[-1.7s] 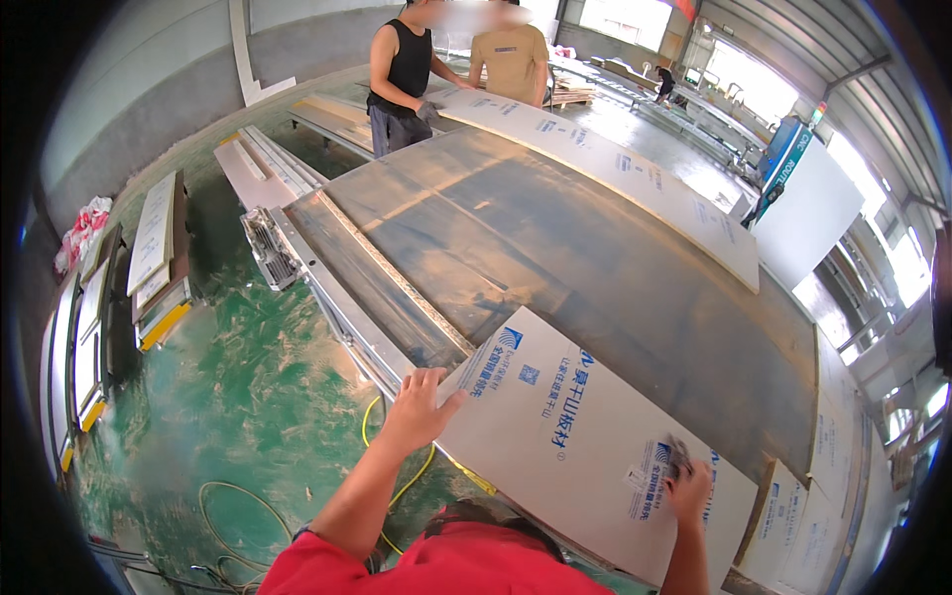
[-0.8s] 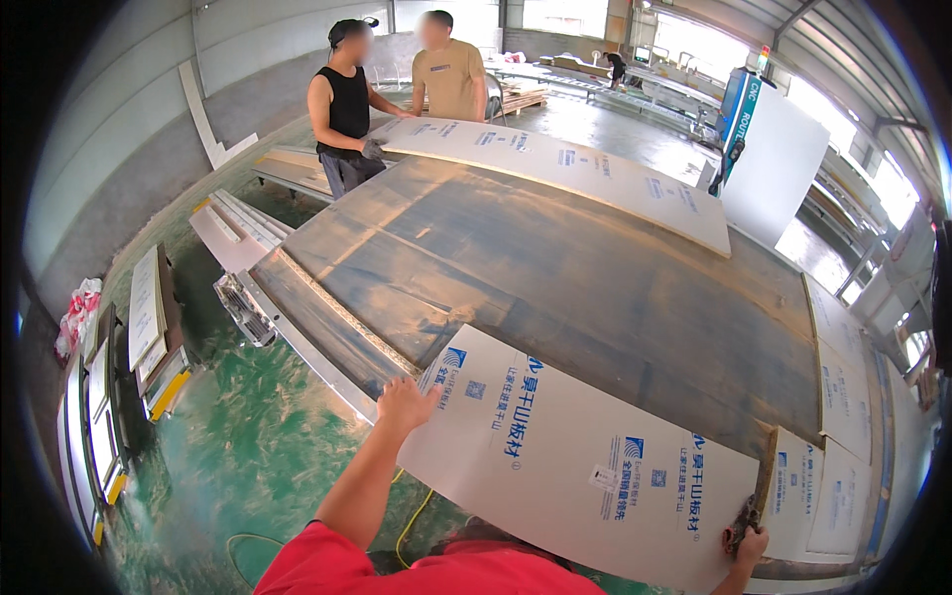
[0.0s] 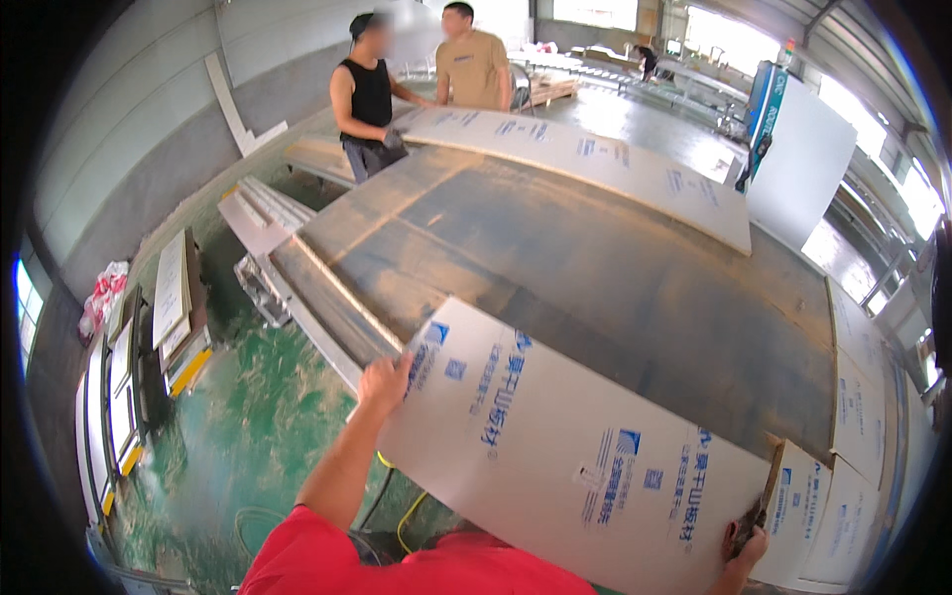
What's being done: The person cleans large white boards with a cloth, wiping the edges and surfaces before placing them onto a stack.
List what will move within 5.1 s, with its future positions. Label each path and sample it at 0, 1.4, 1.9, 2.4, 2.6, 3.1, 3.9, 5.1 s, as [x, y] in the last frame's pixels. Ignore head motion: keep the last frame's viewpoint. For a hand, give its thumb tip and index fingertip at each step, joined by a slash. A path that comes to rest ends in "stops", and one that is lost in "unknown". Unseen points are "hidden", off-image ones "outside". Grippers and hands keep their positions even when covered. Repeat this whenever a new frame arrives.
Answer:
long white board with blue print: [562, 446] [251, 259] [256, 199] [173, 353] [168, 357] [169, 362] [165, 347] [169, 364]
gray wiping cloth: [744, 530] [370, 154] [370, 114] [218, 251] [213, 255] [216, 256] [204, 254] [213, 256]
left hand: [409, 355]/[393, 366] [169, 361]/[183, 382] [161, 303]/[175, 324] [152, 465]/[165, 472] [144, 468]/[158, 477] [148, 472]/[164, 481] [142, 465]/[154, 468] [150, 478]/[164, 483]
right hand: [757, 526]/[755, 520] [367, 143]/[368, 149] [367, 108]/[366, 113] [215, 242]/[216, 242] [211, 249]/[210, 250] stops

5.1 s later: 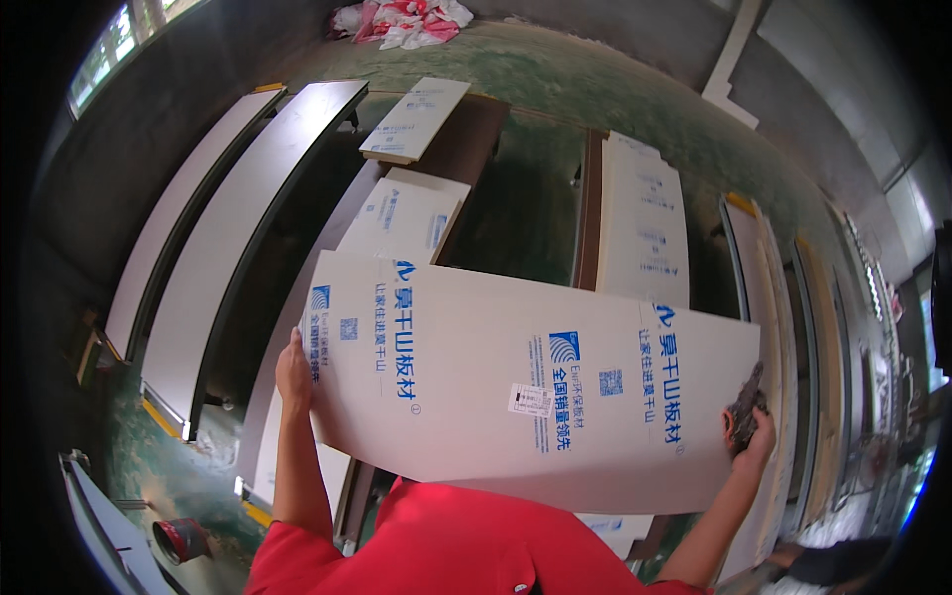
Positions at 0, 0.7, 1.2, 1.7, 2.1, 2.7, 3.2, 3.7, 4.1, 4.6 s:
long white board with blue print: [528, 384] [519, 378] [523, 381] [505, 379] [496, 383] [531, 158] [556, 99] [567, 78] [572, 72] [572, 72]
gray wiping cloth: [744, 414] [728, 437] [738, 443] [724, 423] [699, 347] [627, 97] [597, 62] [590, 56] [614, 72] [602, 57]
left hand: [292, 332]/[308, 342] [277, 360]/[292, 374] [287, 367]/[307, 380] [274, 366]/[288, 379] [281, 406]/[296, 413] [443, 132]/[446, 147] [528, 73]/[527, 80] [559, 61]/[553, 61] [603, 69]/[603, 72] [608, 63]/[608, 66]
right hand: [756, 406]/[754, 395] [743, 438]/[734, 427] [752, 442]/[748, 431] [741, 419]/[735, 415] [712, 337]/[709, 334] [629, 91]/[626, 93] [598, 60]/[597, 61] [591, 54]/[591, 54] [614, 71]/[615, 71] [602, 56]/[600, 57]

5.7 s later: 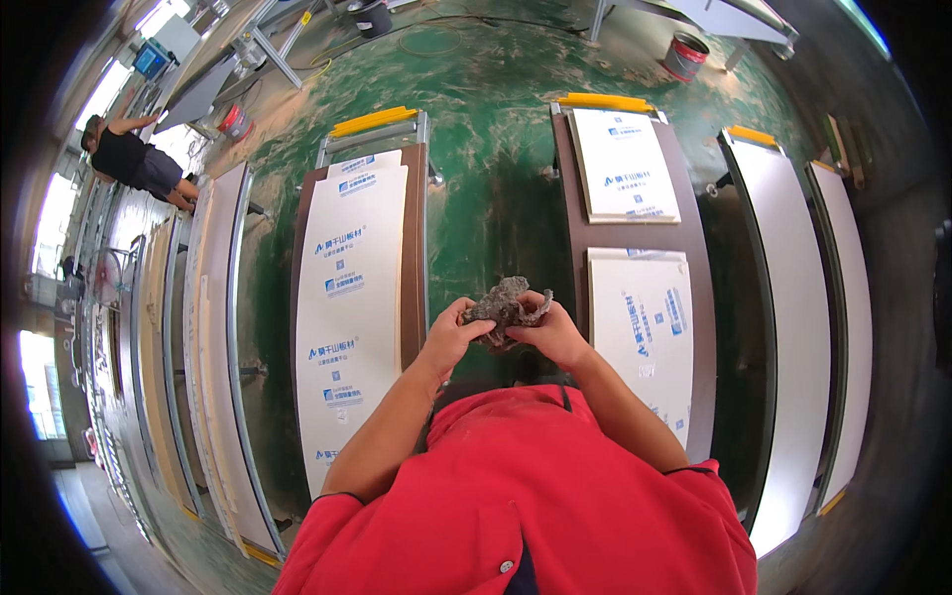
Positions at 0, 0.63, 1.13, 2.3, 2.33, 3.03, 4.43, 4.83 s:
gray wiping cloth: [503, 308] [484, 68] [459, 7] outside outside outside [329, 17] hidden
long thin wood strip: hidden hidden hidden outside outside outside [271, 2] outside
left hand: [491, 323]/[485, 313] [456, 78]/[460, 74] [449, 14]/[446, 12] outside outside outside [325, 17]/[328, 20] [292, 27]/[294, 28]
right hand: [510, 332]/[507, 310] [482, 79]/[481, 71] [448, 6]/[447, 11] outside outside outside outside outside

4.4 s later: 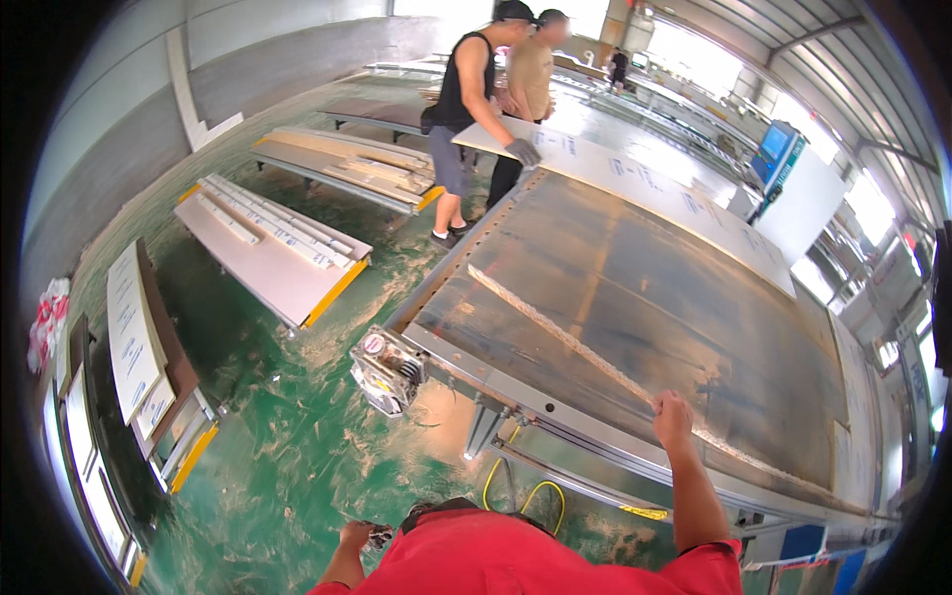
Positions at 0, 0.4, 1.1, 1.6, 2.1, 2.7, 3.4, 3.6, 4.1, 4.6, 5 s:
gray wiping cloth: [375, 534] hidden hidden hidden [399, 479] [591, 476] [767, 541] [792, 532] [828, 511] [855, 518] [862, 511]
long thin wood strip: [657, 405] [724, 442] [687, 498] [693, 473] [860, 457] stops
left hand: [374, 529]/[368, 528] [416, 454]/[408, 456] [412, 465]/[402, 463] [407, 469]/[397, 467] [414, 473]/[403, 470] [593, 474]/[587, 468] [777, 538]/[772, 534] [802, 528]/[797, 525] [830, 504]/[828, 500] [852, 509]/[850, 506] [862, 481]/[861, 477]
right hand: [661, 408]/[660, 405] [708, 433]/[708, 425] [639, 499]/[640, 492] [629, 479]/[634, 464] [581, 579]/[582, 577] [639, 566]/[636, 566] [766, 547]/[762, 545] [786, 536]/[784, 534] [824, 517]/[823, 517] [854, 521]/[854, 520] [863, 512]/[861, 511]

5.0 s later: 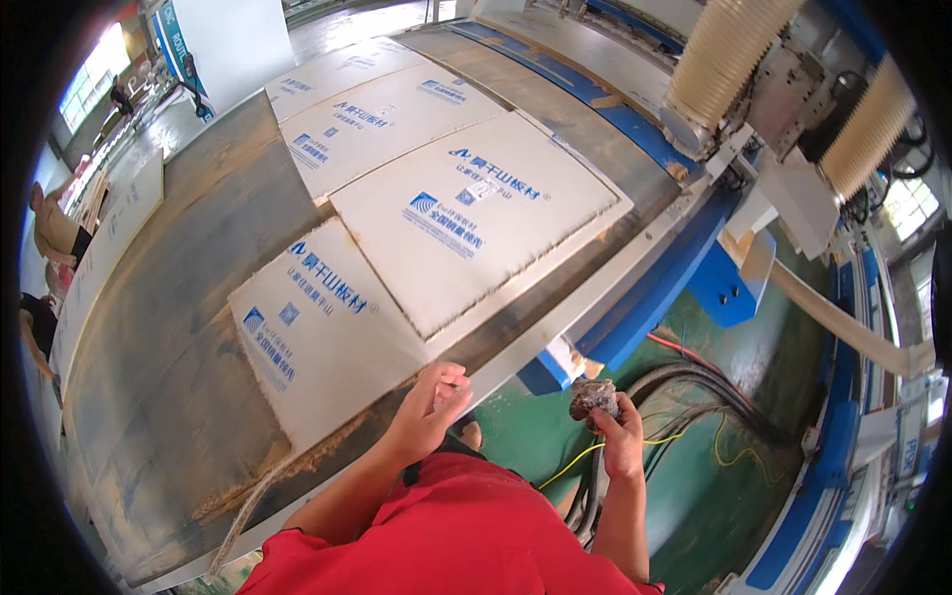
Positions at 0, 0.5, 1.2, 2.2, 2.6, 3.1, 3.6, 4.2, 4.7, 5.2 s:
gray wiping cloth: [593, 400] [586, 284] [581, 240] [594, 258] [599, 249] [570, 249] [551, 228] [570, 317] [571, 320] [579, 333]
square white board with blue print: [473, 213] [473, 213] [471, 216] [476, 219] [476, 217] [472, 211] [473, 198] [495, 264] stops
left hand: [462, 394]/[460, 373] [370, 216]/[342, 209] [342, 173]/[343, 184] [335, 176]/[339, 180] [323, 171]/[323, 180] [316, 168]/[327, 172] [308, 161]/[320, 170] [320, 226]/[331, 232] [311, 225]/[322, 228] [301, 239]/[317, 248]
right hand: [595, 409]/[596, 396] [589, 294]/[595, 284] [581, 246]/[591, 236] [597, 262]/[603, 230] [601, 247]/[602, 243] [581, 246]/[568, 240] [556, 230]/[548, 233] [572, 324]/[568, 319] [574, 325]/[568, 318] [583, 340]/[577, 334]

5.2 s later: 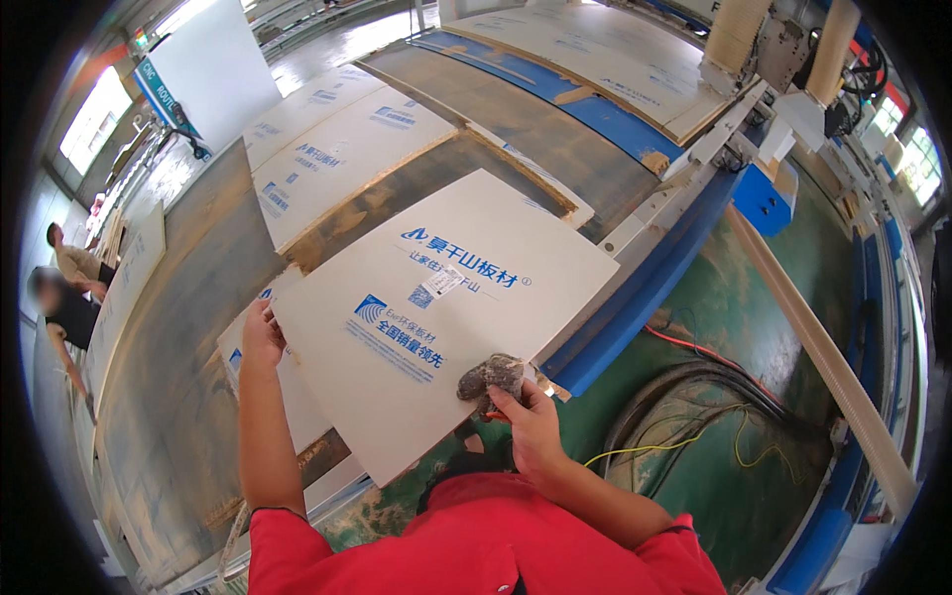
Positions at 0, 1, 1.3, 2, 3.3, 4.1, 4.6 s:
gray wiping cloth: [492, 379] [569, 380] [542, 372] [409, 404] [335, 406] [345, 292] [358, 264]
square white board with blue print: [437, 305] [452, 338] [455, 338] [455, 338] [455, 338] [455, 338] [444, 336]
left hand: [266, 296]/[280, 302] [278, 376]/[307, 399] [283, 467]/[320, 486] [308, 490]/[328, 491] [316, 500]/[333, 499] [380, 468]/[366, 453] [415, 418]/[362, 372]
right hand: [494, 387]/[492, 380] [566, 393]/[571, 378] [540, 400]/[538, 382] [432, 432]/[412, 419] [347, 405]/[337, 399] [346, 289]/[349, 280] [356, 273]/[362, 269]

